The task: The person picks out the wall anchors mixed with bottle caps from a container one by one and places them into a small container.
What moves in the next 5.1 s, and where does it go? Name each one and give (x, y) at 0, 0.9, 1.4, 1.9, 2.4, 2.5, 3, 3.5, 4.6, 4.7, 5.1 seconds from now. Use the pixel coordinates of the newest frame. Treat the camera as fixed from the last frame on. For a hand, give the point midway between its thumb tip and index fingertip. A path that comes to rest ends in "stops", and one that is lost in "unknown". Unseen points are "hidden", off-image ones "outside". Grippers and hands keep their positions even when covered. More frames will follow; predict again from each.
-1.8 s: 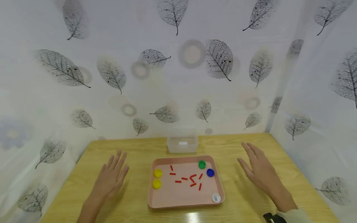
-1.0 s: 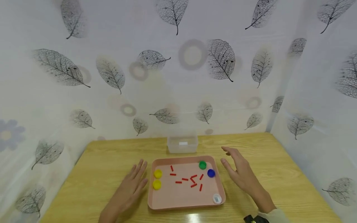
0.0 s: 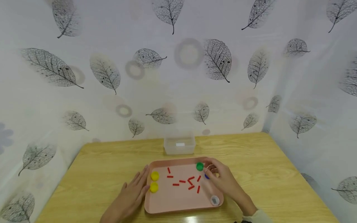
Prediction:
red wall anchor: (191, 188) (191, 188) (191, 188) (191, 188) (191, 188) (191, 187) (193, 179) (192, 169) (189, 141) (188, 140) (187, 138)
right hand: (202, 165) (193, 181) (192, 188) (191, 189) (191, 189) (191, 189) (196, 181) (194, 171) (189, 143) (189, 142) (187, 140)

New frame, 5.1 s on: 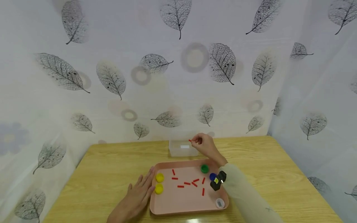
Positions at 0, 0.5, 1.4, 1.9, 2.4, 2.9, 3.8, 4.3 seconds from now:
right hand: (192, 142) (190, 141) (190, 141) (194, 146) (199, 156) (203, 171) (205, 185) (204, 189)

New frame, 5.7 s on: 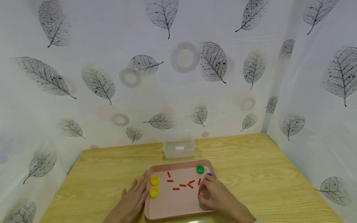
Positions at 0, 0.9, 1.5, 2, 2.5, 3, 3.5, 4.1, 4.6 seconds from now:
red wall anchor: (199, 192) (199, 167) (189, 148) (187, 147) (186, 145) (186, 144) (183, 147) stops
right hand: (200, 194) (199, 170) (190, 151) (187, 148) (186, 146) (185, 146) (185, 146) (188, 148) (191, 155)

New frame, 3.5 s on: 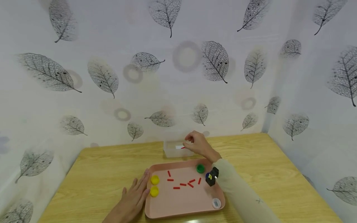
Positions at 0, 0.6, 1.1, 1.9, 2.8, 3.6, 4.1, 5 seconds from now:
right hand: (185, 143) (187, 145) (190, 152) (196, 162) (199, 175) (200, 179) (200, 182) (198, 183)

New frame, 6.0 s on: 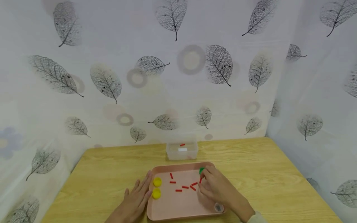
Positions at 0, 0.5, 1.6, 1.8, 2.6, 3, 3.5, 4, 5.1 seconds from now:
red wall anchor: (200, 181) (197, 174) (193, 147) (192, 144) (187, 142) (187, 141) hidden hidden hidden
right hand: (200, 183) (197, 176) (193, 150) (192, 147) (186, 144) (186, 144) (187, 143) (190, 150) (193, 177)

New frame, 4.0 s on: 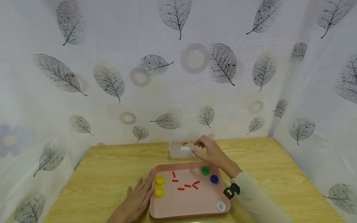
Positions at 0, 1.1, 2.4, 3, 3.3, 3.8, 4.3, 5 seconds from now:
red wall anchor: (195, 186) (195, 186) (195, 186) (196, 188) (198, 192) (199, 191) (202, 183) (205, 167)
right hand: (193, 149) (196, 177) (196, 189) (198, 191) (200, 194) (202, 192) (205, 185) (208, 170)

